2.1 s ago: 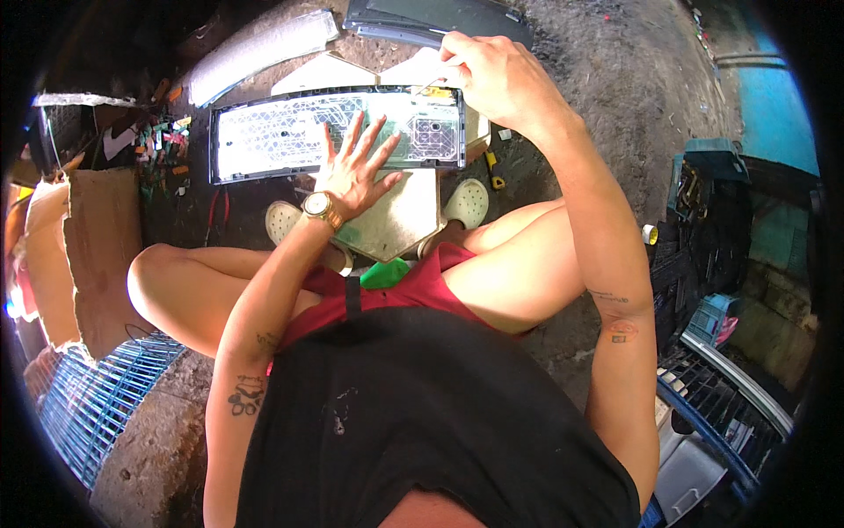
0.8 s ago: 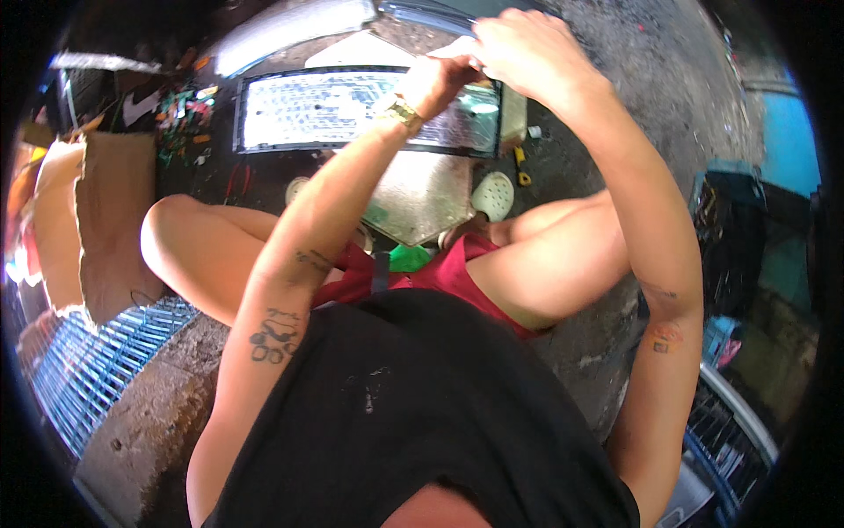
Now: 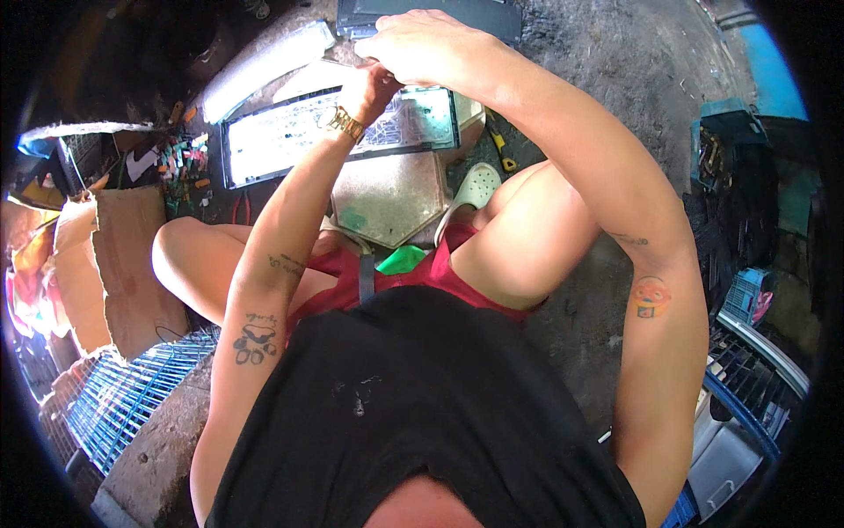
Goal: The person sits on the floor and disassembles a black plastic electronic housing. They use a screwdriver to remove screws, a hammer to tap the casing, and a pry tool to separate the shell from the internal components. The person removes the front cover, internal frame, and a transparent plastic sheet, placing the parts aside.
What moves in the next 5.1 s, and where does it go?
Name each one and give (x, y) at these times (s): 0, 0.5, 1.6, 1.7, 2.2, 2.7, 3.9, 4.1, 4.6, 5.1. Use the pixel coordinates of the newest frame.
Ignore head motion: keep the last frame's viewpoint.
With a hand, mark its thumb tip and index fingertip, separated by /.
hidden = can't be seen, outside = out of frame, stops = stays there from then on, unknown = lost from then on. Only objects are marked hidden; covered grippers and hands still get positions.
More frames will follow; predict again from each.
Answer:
red-handled screwdriver: hidden hidden (406, 41) (411, 43) hidden hidden (445, 50) (445, 52) (450, 52) (452, 54)
left hand: (407, 67)/(404, 62) (422, 78)/(409, 65) (423, 69)/(416, 61) (428, 71)/(421, 61) (432, 75)/(427, 64) (433, 77)/(428, 69) (457, 71)/(443, 64) stops
right hand: (385, 66)/(386, 53) (411, 53)/(400, 39) (420, 44)/(412, 25) (426, 47)/(418, 29) (420, 53)/(428, 51) (430, 57)/(422, 45) (447, 36)/(455, 35) (447, 39)/(454, 38) (450, 50)/(440, 38) (445, 42)/(451, 33)

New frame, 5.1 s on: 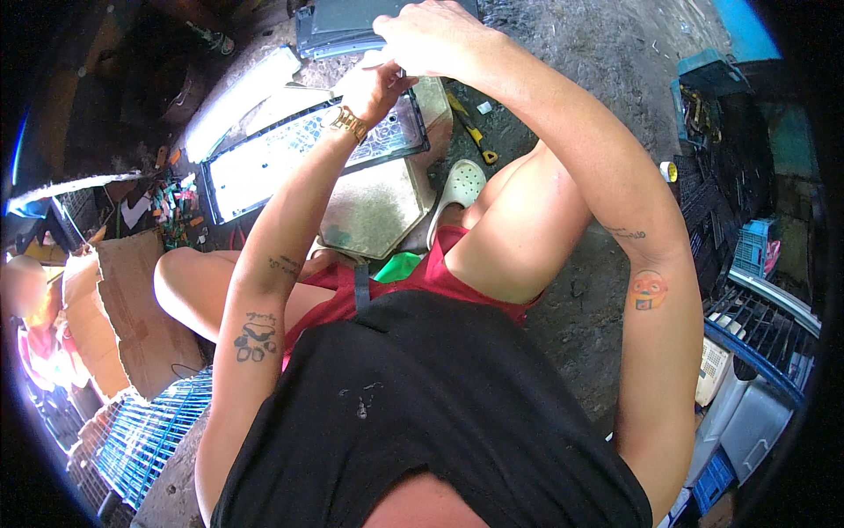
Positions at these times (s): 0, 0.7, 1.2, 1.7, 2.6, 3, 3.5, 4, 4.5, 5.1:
red-handled screwdriver: (404, 59) (407, 62) (442, 32) (461, 31) (383, 22) (428, 80) hidden hidden hidden hidden
small yellow circuit board: hidden (388, 89) (388, 89) (388, 89) (388, 89) (355, 92) (354, 83) (213, 37) hidden hidden
left hand: (418, 78)/(406, 70) (372, 92)/(377, 81) (365, 100)/(371, 97) (76, 255)/(81, 223) (329, 150)/(300, 121) (371, 148)/(345, 122) (378, 143)/(352, 120) (384, 139)/(356, 114) (341, 140)/(324, 122) (230, 189)/(229, 193)
right hand: (393, 49)/(399, 38) (409, 50)/(409, 50) (453, 21)/(455, 15) (479, 15)/(471, 2) (379, 0)/outside (353, 101)/(350, 94) (348, 74)/(351, 73) (184, 58)/(201, 43) (236, 125)/(236, 118) (362, 103)/(359, 93)

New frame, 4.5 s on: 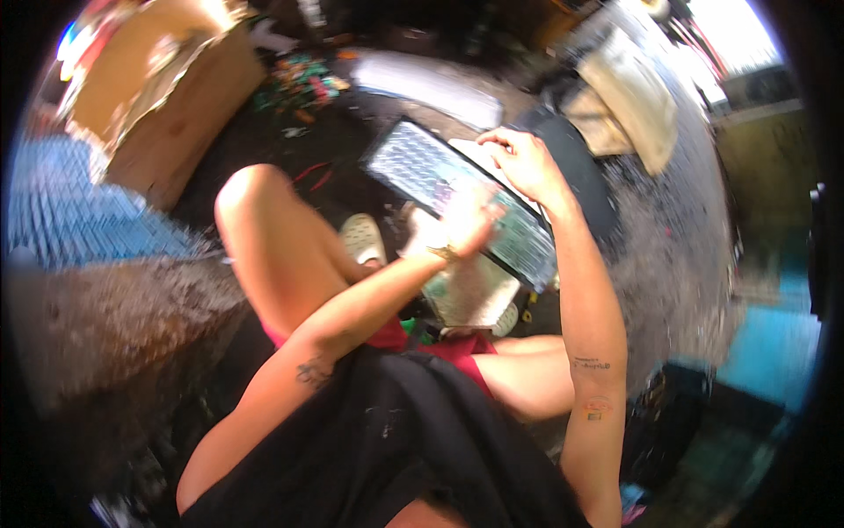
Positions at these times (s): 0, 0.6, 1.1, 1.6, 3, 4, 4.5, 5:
red-handled screwdriver: hidden hidden hidden hidden hidden (645, 292) (650, 302) (608, 293)
opened black keyboard housing: (462, 198) (459, 200) (464, 198) (501, 203) stops
transparent sheet with circuit traces: hidden (465, 199) (466, 198) (502, 205) (504, 186) (469, 168) (472, 171) (509, 180)
transparent sheet with grid pattern: (458, 195) (458, 195) (467, 198) (503, 205) (504, 189) (616, 227) (627, 237) (609, 226)
left hand: (493, 225)/(496, 202) (375, 142)/(363, 140) (379, 142)/(367, 141) (412, 139)/(401, 112) (489, 162)/(478, 158) (448, 129)/(441, 106) (440, 126)/(434, 103) (501, 157)/(507, 112)
right hand: (489, 149)/(486, 140) (523, 219)/(524, 209) (513, 209)/(520, 202) (542, 213)/(544, 210) (564, 229)/(576, 216) (655, 253)/(652, 251) (664, 260)/(662, 259) (622, 239)/(611, 237)

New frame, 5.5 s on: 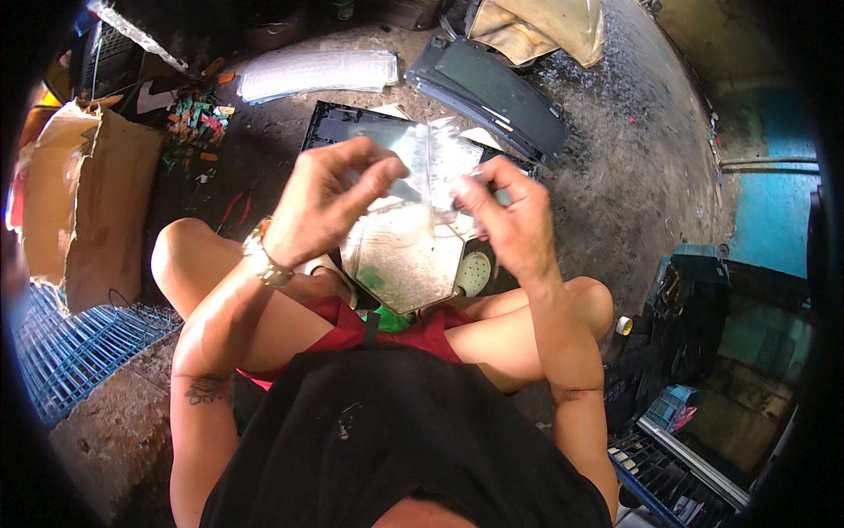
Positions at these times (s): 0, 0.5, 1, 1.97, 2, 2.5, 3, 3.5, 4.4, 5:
red-handled screwdriver: (582, 229) (607, 219) (633, 234) hidden hidden hidden (645, 260) hidden hidden hidden
transparent sheet with circuit traces: (396, 161) (349, 147) (366, 149) (362, 140) (380, 146) (378, 146) (343, 142) (285, 144) (343, 161) (295, 159)
transparent sheet with grid pattern: (446, 165) (533, 148) (563, 172) (635, 160) (602, 149) (549, 146) (575, 163) (677, 204) (437, 247) (392, 249)
left hand: (392, 167)/(395, 169) (266, 127)/(277, 135) (262, 122)/(273, 135) (334, 136)/(344, 142) (362, 144)/(369, 151) (304, 121)/(289, 115) (234, 137)/(223, 127) (209, 137)/(202, 130) (270, 128)/(291, 128) (194, 126)/(214, 66)
right hand: (456, 186)/(465, 187) (611, 157)/(606, 168) (643, 175)/(636, 182) (635, 200)/(648, 185) (585, 202)/(605, 178) (603, 185)/(599, 190) (657, 214)/(649, 215) (716, 235)/(711, 239) (326, 188)/(335, 105) (381, 222)/(386, 201)

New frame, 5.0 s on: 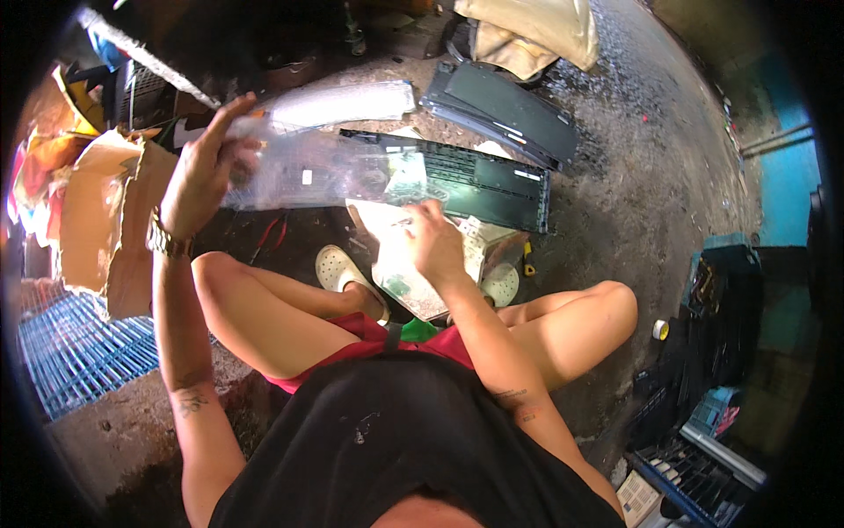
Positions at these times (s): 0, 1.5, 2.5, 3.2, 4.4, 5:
opened black keyboard housing: (444, 178) (444, 178) (444, 178) (444, 178) (437, 175) (791, 335)
transparent sheet with circuit traces: (319, 172) (315, 52) (343, 107) (302, 105) hidden hidden
transparent sheet with grid pattern: (415, 257) (435, 256) (438, 266) (413, 260) hidden (725, 344)
left hand: (233, 149)/(247, 99) (301, 33)/(308, 14) (291, 110)/(295, 104) (312, 204)/(315, 187) (156, 172)/(164, 156) (373, 58)/(383, 48)
right hand: (404, 233)/(407, 214) (437, 266)/(430, 251) (447, 275)/(437, 256) (405, 243)/(403, 236) (534, 195)/(534, 188) (773, 387)/(767, 372)

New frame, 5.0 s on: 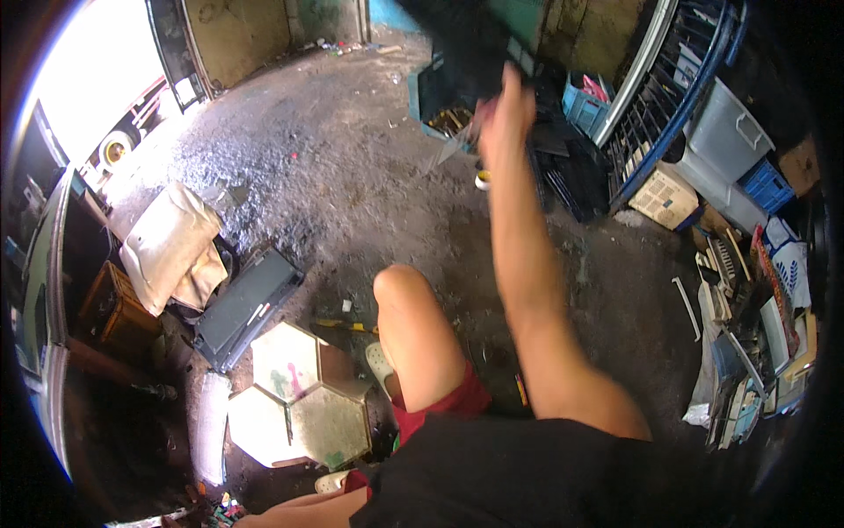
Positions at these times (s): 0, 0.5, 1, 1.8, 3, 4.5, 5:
red-handled screwdriver: hidden hidden hidden (321, 277) hidden (327, 282) (340, 308)
opened black keyboard housing: (464, 37) (530, 172) hidden hidden hidden hidden hidden
closed black keyboard: (247, 304) (247, 304) (247, 304) (246, 304) (272, 384) (286, 395) (287, 395)
left hand: (161, 420)/(159, 407) (155, 465)/(150, 453) (202, 469)/(192, 455) (223, 464)/(214, 457) (231, 492)/(220, 485) (291, 363)/(262, 359) (290, 364)/(261, 360)
right hand: (506, 66)/(496, 74) (458, 294)/(468, 296) (473, 343)/(480, 342) (285, 261)/(296, 260) (313, 319)/(329, 314) (298, 300)/(299, 300) (337, 319)/(343, 318)

